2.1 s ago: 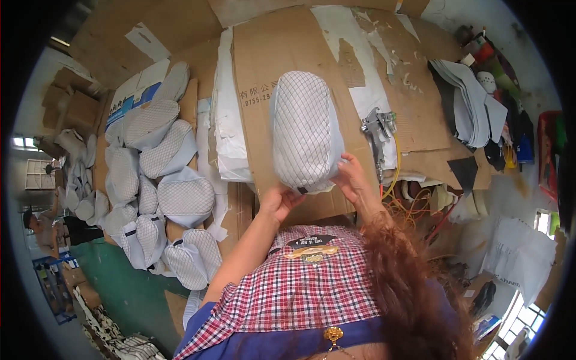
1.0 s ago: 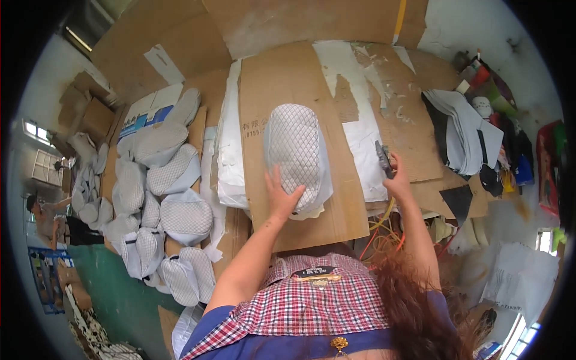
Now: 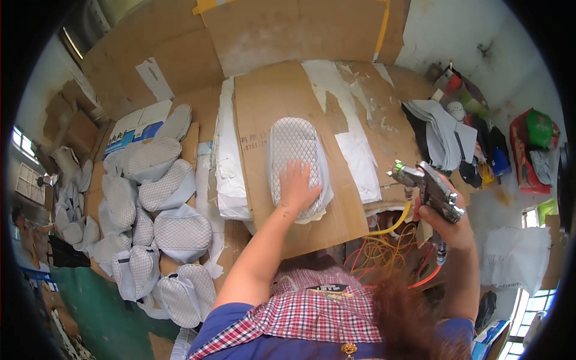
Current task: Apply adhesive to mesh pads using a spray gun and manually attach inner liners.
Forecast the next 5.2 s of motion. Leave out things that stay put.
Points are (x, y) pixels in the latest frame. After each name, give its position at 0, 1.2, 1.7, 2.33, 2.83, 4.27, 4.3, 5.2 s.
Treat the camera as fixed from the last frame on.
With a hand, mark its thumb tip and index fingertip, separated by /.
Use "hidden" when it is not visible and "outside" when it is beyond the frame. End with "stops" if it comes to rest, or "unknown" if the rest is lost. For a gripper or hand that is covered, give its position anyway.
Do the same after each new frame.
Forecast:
metal spray gun: (432, 190) (427, 292) (407, 322) (462, 246) (461, 211) (419, 221) (418, 227) (426, 296)
grey quilted mesh pad: (297, 165) (295, 170) (295, 170) (295, 170) (296, 157) (156, 220) stops
grey quilted mesh pad: hidden hidden hidden hidden (312, 204) (295, 171) (295, 171) (293, 179)
left hand: (317, 186)/(306, 163) (226, 251)/(227, 249) (225, 253)/(226, 249) (276, 217)/(278, 216) (283, 195)/(282, 194) (286, 200)/(283, 204) (288, 200)/(285, 205) (213, 235)/(209, 232)
right hand: (420, 213)/(421, 174) (417, 311)/(428, 266) (403, 334)/(412, 291) (452, 269)/(455, 225) (455, 234)/(448, 194) (413, 241)/(419, 206) (413, 250)/(417, 212) (418, 314)/(428, 274)

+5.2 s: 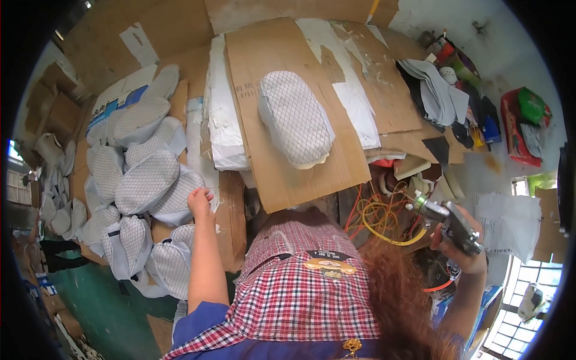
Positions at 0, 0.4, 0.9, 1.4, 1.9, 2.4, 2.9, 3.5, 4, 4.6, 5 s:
metal spray gun: (452, 221) (441, 233) (450, 194) (452, 147) (443, 123) (388, 127) (356, 113) (383, 102) stops
grey quilted mesh pad: (295, 118) (295, 118) (295, 118) (300, 113) (312, 86) (181, 40) (93, 164) hidden hidden hidden hidden
black shoe-shaped mold: hidden hidden hidden hidden (236, 133) (236, 133) (236, 133) (251, 128) (316, 91) (341, 83) (341, 83)
left hand: (207, 191)/(202, 188) (203, 187)/(200, 185) (231, 181)/(225, 178) (290, 161)/(287, 160) (284, 91)/(283, 93) (134, 42)/(134, 42) (83, 184)/(87, 177) (225, 138)/(218, 136) (291, 96)/(278, 91) (435, 117)/(425, 117) (440, 110)/(438, 111)
right hand: (443, 245)/(446, 205) (434, 259)/(439, 216) (446, 220)/(444, 182) (448, 172)/(441, 138) (436, 138)/(431, 119) (386, 141)/(385, 125) (358, 133)/(360, 109) (385, 113)/(389, 100) (436, 112)/(445, 104) (443, 109)/(445, 108) (448, 106)/(448, 105)

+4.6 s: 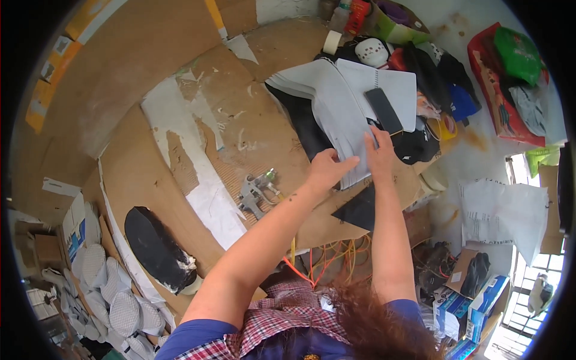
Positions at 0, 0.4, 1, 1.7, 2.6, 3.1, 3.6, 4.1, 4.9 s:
metal spray gun: (255, 192) (255, 192) (255, 192) (255, 192) (255, 192) (255, 192) (262, 194) outside outside
grey quilted mesh pad: (342, 112) (340, 114) (159, 146) (62, 194) (162, 240) (168, 242) (153, 255) (154, 250) (150, 259)
left hand: (350, 161)/(337, 159) (352, 153)/(350, 151) (92, 136)/(103, 121) (50, 242)/(47, 225) (171, 285)/(174, 271) (180, 287)/(182, 274) (161, 265)/(142, 251) (186, 274)/(166, 259) (190, 291)/(174, 277)
right hand: (365, 134)/(370, 127) (372, 126)/(375, 121) (327, 169)/(319, 172) (61, 175)/(62, 168) (202, 240)/(203, 236) (221, 243)/(219, 235) (273, 212)/(269, 187) (236, 358)/(218, 345) outside

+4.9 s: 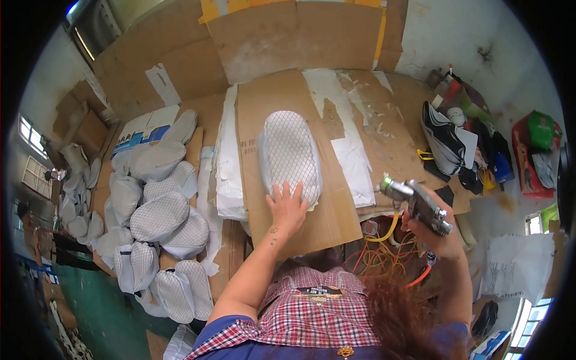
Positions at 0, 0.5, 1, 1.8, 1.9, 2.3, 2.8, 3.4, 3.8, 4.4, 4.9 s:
metal spray gun: (419, 202) (434, 227) (442, 265) (433, 268) (441, 262) (454, 216) (447, 184) (415, 158) (369, 170) stops
grey quilted mesh pad: (291, 157) (292, 160) (292, 160) (292, 160) (292, 160) (292, 160) (292, 156) (294, 143) (282, 146) (277, 132) (147, 109)
grey quilted mesh pad: hidden hidden hidden hidden hidden hidden hidden hidden hidden (287, 184) (292, 159)
left hand: (305, 203)/(299, 184) (264, 239)/(259, 228) (246, 250)/(243, 244) (242, 244)/(240, 238) (248, 237)/(246, 232) (283, 202)/(282, 202) (281, 198)/(279, 197) (279, 168)/(281, 170) (263, 178)/(263, 180) (244, 144)/(246, 146) (95, 110)/(101, 106)
right hand: (411, 225)/(412, 188) (426, 247)/(427, 207) (429, 291)/(436, 248) (429, 293)/(425, 255) (437, 282)/(436, 244) (450, 242)/(445, 203) (447, 208)/(439, 174) (409, 169)/(408, 145) (327, 198)/(322, 191) (297, 207)/(294, 200) (315, 211)/(314, 202)

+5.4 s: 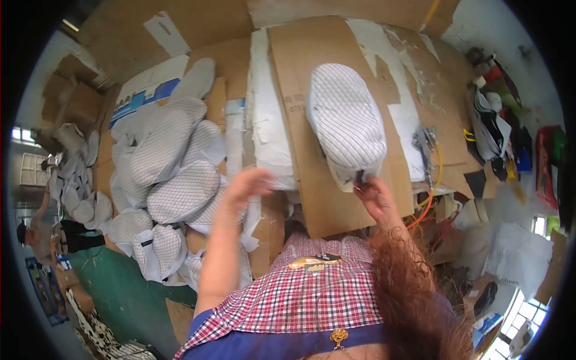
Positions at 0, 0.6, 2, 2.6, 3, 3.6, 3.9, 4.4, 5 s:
metal spray gun: (424, 147) (424, 147) (424, 147) (422, 141) (474, 164) (491, 193) (497, 210) (492, 250) (504, 261)
grey quilted mesh pad: (347, 121) (362, 121) (341, 137) (354, 116) (352, 113) (359, 117) (366, 124) stops
left hand: (261, 171)/(269, 175) (341, 156)/(351, 146) (332, 171)/(334, 167) (337, 145)/(322, 128) (367, 155)/(355, 134) (370, 158)/(358, 137) (359, 178)/(355, 158) (273, 214)/(275, 211) (273, 208)/(273, 205)
right hand: (373, 179)/(368, 174) (380, 169)/(372, 166) (373, 169)/(370, 173) (415, 153)/(423, 137) (466, 178)/(465, 154) (481, 212)/(485, 181) (486, 227)/(493, 195) (484, 270)/(492, 235) (491, 281)/(502, 247)

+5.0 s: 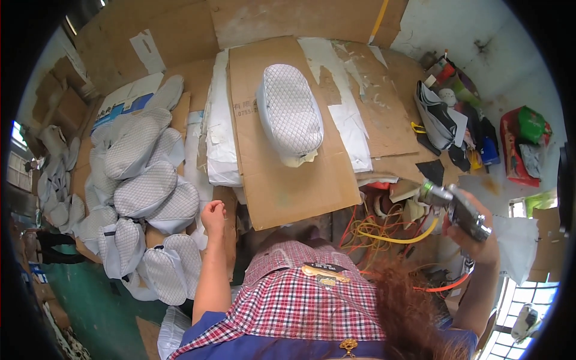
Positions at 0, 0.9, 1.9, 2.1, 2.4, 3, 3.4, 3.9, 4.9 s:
metal spray gun: (459, 208) (449, 154) (356, 140) stops
grey quilted mesh pad: (291, 112) (293, 108) (278, 87) (278, 83) (242, 51) (101, 106) (94, 175) stops
grey quilted mesh pad: hidden hidden hidden hidden (277, 104) (247, 96) (222, 108) (212, 32) (274, 130)
left hand: (222, 203)/(222, 201) (284, 147)/(283, 149) (266, 89)/(266, 91) (255, 68)/(255, 69) (202, 25)/(204, 26) (71, 82)/(77, 76) (80, 182)/(84, 180) (194, 57)/(204, 44) (256, 156)/(260, 153)
right hand: (448, 231)/(450, 192) (448, 172)/(444, 141) (302, 116)/(296, 112) (294, 112)/(289, 110) (307, 128)/(301, 120) (311, 93)/(300, 87) (260, 79)/(254, 78) (254, 12)/(244, 7) (309, 159)/(303, 159)

